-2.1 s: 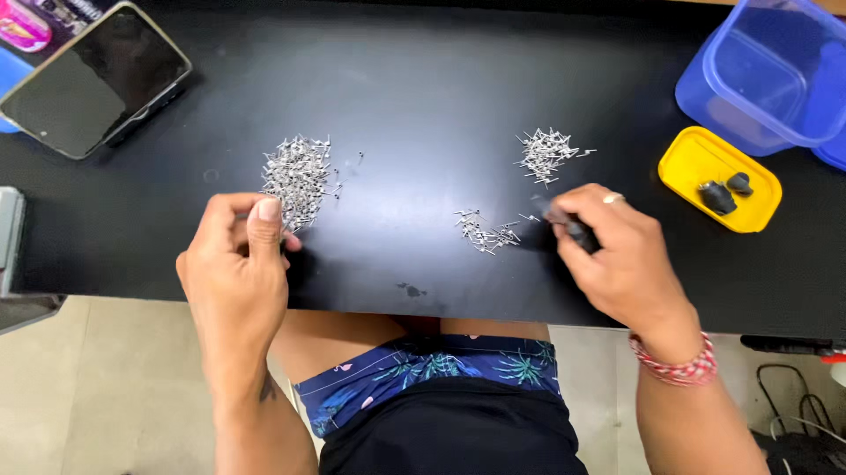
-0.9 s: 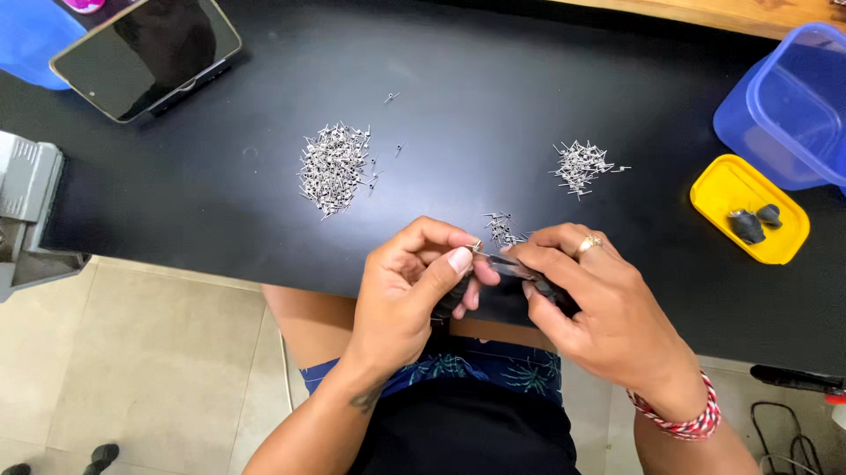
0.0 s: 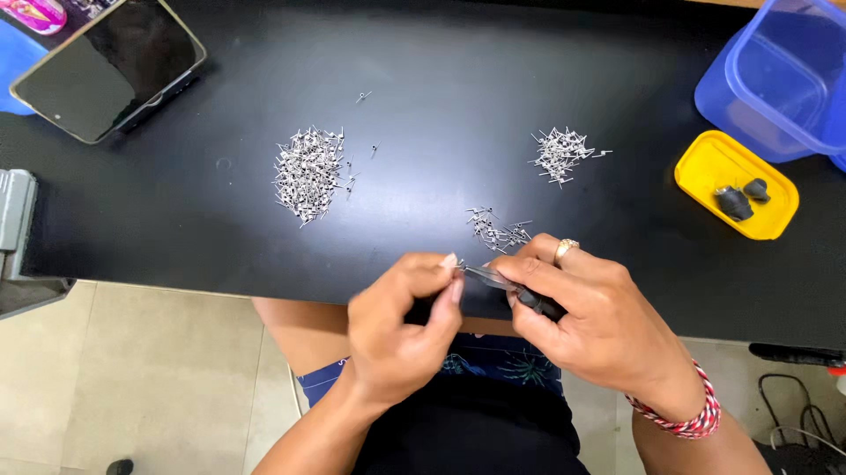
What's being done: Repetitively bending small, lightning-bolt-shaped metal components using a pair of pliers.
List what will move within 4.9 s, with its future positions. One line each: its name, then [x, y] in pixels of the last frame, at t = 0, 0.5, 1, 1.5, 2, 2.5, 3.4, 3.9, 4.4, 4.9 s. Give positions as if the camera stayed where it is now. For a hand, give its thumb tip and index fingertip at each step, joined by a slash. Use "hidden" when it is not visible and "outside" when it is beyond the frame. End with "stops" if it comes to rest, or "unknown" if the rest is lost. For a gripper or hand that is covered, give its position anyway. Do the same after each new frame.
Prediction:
black-handled pliers: [521, 292] [530, 295] [518, 304] [514, 337] [526, 332] [581, 247] [529, 219] [561, 225] [530, 226] [550, 255]
black-handled pin tool with brass tip: [423, 306] [435, 321] [413, 308] [388, 346] [377, 359] [275, 235] [377, 256] [416, 273] [423, 274] [453, 285]
small metal lightning-bolt component: [463, 265] [456, 268] [466, 287] [438, 350] [429, 362] hidden hidden hidden hidden hidden
left hand: [455, 286]/[451, 280] [452, 277]/[450, 260] [455, 292]/[458, 290] [435, 345]/[436, 331] [423, 354]/[407, 340] [250, 184]/[259, 208] [402, 245]/[422, 220] [445, 264]/[465, 248] [456, 262]/[475, 248] [493, 273]/[504, 264]
right hand: [522, 294]/[492, 273] [533, 301]/[498, 274] [521, 298]/[493, 279] [519, 330]/[495, 307] [524, 321]/[501, 296] [567, 251]/[565, 243] [545, 230]/[527, 217] [560, 225]/[548, 221] [544, 222]/[527, 224] [503, 269]/[517, 260]

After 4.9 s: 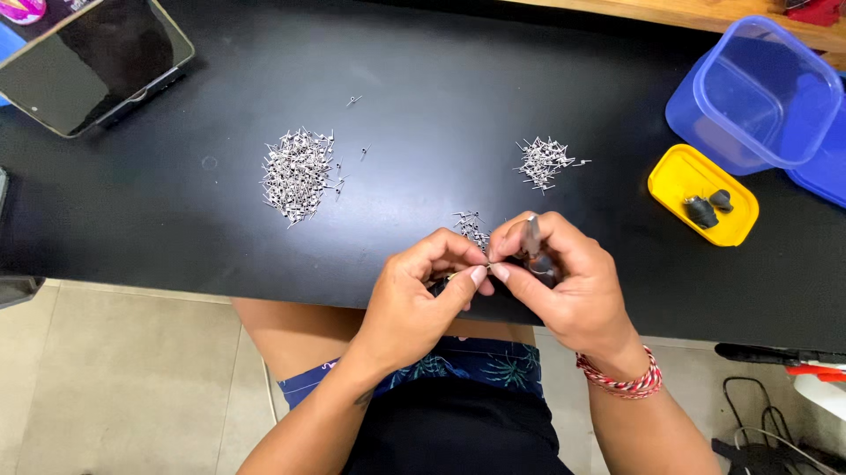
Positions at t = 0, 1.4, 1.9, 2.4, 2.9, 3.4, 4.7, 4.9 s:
black-handled pliers: [535, 255] [505, 274] [505, 281] [505, 298] [510, 299] [521, 295] [503, 297] [505, 300]
black-handled pin tool with brass tip: [442, 284] [421, 311] [412, 300] [396, 292] [424, 298] [426, 323] stops
small metal lightning-bolt component: [489, 267] [451, 248] [448, 255] [450, 276] [453, 278] [448, 274] [448, 282] [450, 282]
left hand: [480, 272]/[491, 263] [452, 268]/[465, 231] [433, 269]/[436, 257] [439, 271]/[442, 283] [451, 295]/[436, 296] [444, 284]/[441, 249] [434, 286]/[442, 282] [437, 289]/[445, 284]
right hand: [490, 269]/[504, 259] [497, 282]/[484, 256] [500, 287]/[481, 261] [502, 305]/[479, 282] [507, 304]/[484, 282] [526, 301]/[494, 272] [506, 297]/[475, 275] [510, 302]/[478, 280]

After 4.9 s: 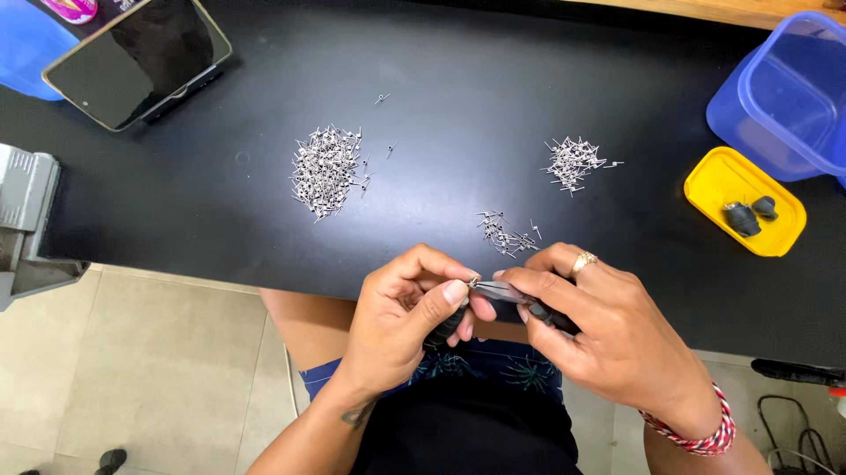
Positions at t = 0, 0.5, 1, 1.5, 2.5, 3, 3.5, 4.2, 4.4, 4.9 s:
black-handled pliers: [529, 302] [514, 325] [537, 303] [573, 247] [548, 269] [527, 281] [527, 300] [539, 296] [538, 296] [519, 329]
black-handled pin tool with brass tip: [448, 322] [430, 345] [426, 325] [325, 254] [454, 303] [448, 302] [433, 293] [448, 318] [432, 294] [416, 320]
small metal lightning-bolt component: [473, 282] [459, 308] [445, 291] hidden hidden hidden hidden hidden hidden hidden
small metal lightning-bolt component: hidden hidden hidden hidden [481, 257] [474, 256] [473, 270] [472, 274] [467, 275] [467, 318]
left hand: [461, 288]/[468, 284] [453, 298]/[468, 285] [433, 294]/[438, 293] [336, 239]/[319, 184] [471, 262]/[480, 260] [465, 263]/[474, 259] [471, 286]/[463, 268] [467, 281]/[470, 257] [463, 283]/[461, 278] [458, 319]/[459, 314]
right hand: [535, 305]/[502, 281] [518, 334]/[493, 309] [543, 313]/[516, 282] [573, 249]/[561, 235] [528, 281]/[521, 260] [531, 284]/[503, 263] [526, 304]/[503, 283] [540, 301]/[514, 275] [540, 297]/[517, 270] [528, 318]/[498, 303]

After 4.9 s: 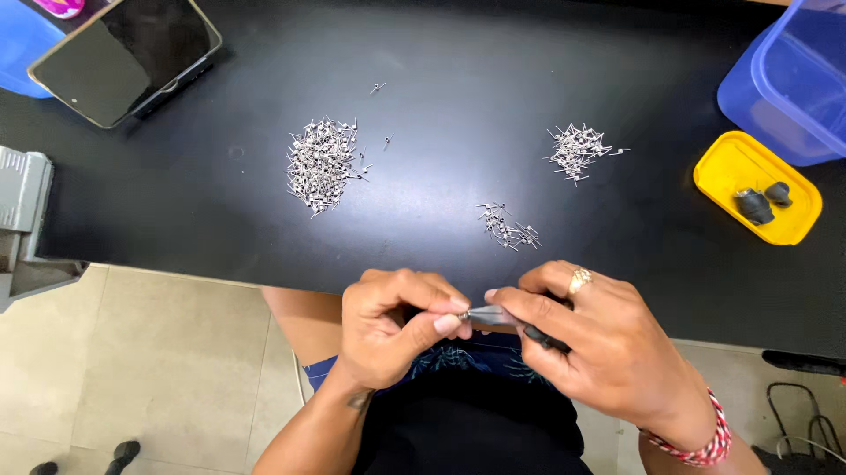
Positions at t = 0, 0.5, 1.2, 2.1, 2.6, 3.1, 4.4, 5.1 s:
black-handled pliers: [520, 325] [513, 339] [566, 235] [552, 239] [553, 258] [521, 269] [536, 286] [514, 315]
black-handled pin tool with brass tip: [412, 317] [396, 337] [299, 231] [441, 280] [441, 293] [438, 296] [438, 316] [407, 312]
small metal lightning-bolt component: [465, 314] [454, 337] hidden hidden hidden hidden hidden hidden
small metal lightning-bolt component: hidden hidden hidden [495, 259] [468, 243] [465, 246] [463, 266] [460, 306]
left hand: [456, 316]/[457, 310] [447, 331]/[447, 328] [292, 176]/[295, 206] [483, 268]/[487, 267] [457, 253]/[463, 247] [453, 255]/[461, 252] [459, 275]/[460, 240] [450, 307]/[451, 304]
right hand: [528, 313]/[497, 298] [515, 335]/[497, 310] [561, 231]/[550, 224] [509, 253]/[521, 242] [523, 272]/[521, 248] [522, 272]/[494, 250] [538, 295]/[511, 265] [528, 309]/[492, 295]

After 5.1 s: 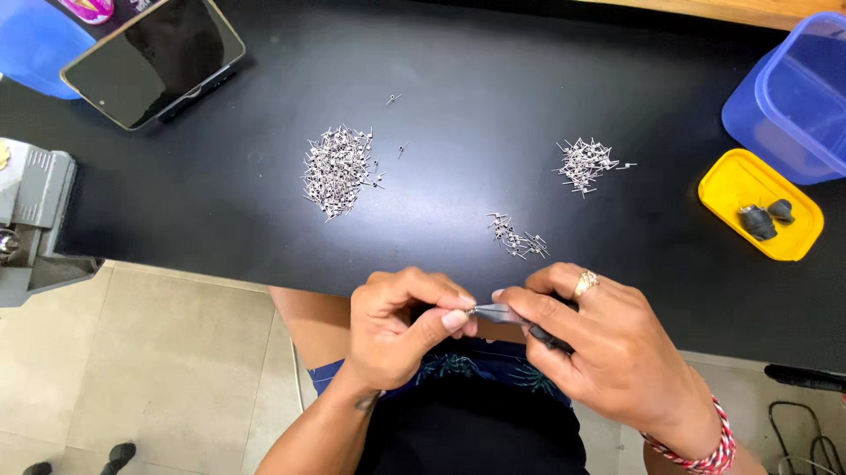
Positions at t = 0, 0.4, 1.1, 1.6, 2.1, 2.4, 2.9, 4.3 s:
black-handled pliers: [524, 321] [522, 339] [559, 253] [602, 251] [588, 257] [543, 279] [527, 292] [536, 307]
black-handled pin tool with brass tip: [420, 314] [413, 336] [328, 240] [469, 291] [455, 288] [452, 298] [448, 298] [437, 304]
small metal lightning-bolt component: [472, 310] [462, 342] hidden hidden hidden hidden hidden hidden
small metal lightning-bolt component: hidden hidden hidden [537, 270] [509, 262] [476, 249] [478, 266] [484, 290]
left hand: [463, 310]/[464, 308] [454, 336]/[456, 326] [329, 192]/[334, 207] [511, 283]/[513, 269] [491, 271]/[503, 263] [466, 258]/[476, 253] [468, 255]/[466, 272] [475, 292]/[479, 285]
right hand: [537, 315]/[502, 301] [518, 336]/[498, 307] [571, 256]/[547, 245] [549, 266]/[572, 253] [551, 276]/[558, 256] [541, 284]/[517, 256] [531, 297]/[505, 273] [537, 307]/[512, 279]

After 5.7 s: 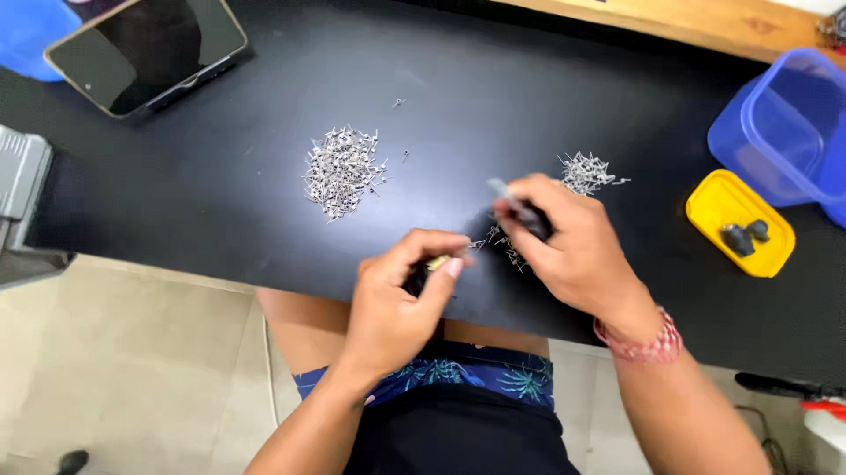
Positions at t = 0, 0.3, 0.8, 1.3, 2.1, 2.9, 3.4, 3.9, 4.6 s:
black-handled pliers: [524, 211] [545, 245] [530, 277] [524, 282] [523, 302] [545, 304] [526, 321] [536, 298] [523, 304]
black-handled pin tool with brass tip: [422, 274] [446, 286] [437, 297] [435, 313] [422, 295] [444, 327] [423, 313] [430, 319] [446, 325]
small metal lightning-bolt component: hidden [494, 265] [461, 247] [468, 253] [469, 274] [469, 281] [473, 305] [451, 274] [469, 285]
left hand: [454, 262]/[463, 247] [485, 274]/[484, 267] [451, 255]/[458, 250] [466, 276]/[475, 255] [465, 286]/[456, 269] [465, 290]/[460, 247] [464, 308]/[466, 306] [440, 279]/[450, 276] [461, 292]/[463, 288]
right hand: [501, 216]/[503, 209] [504, 260]/[513, 246] [528, 286]/[504, 257] [523, 293]/[503, 267] [526, 308]/[500, 283] [549, 309]/[516, 277] [533, 317]/[500, 297] [535, 302]/[509, 273] [529, 308]/[498, 286]

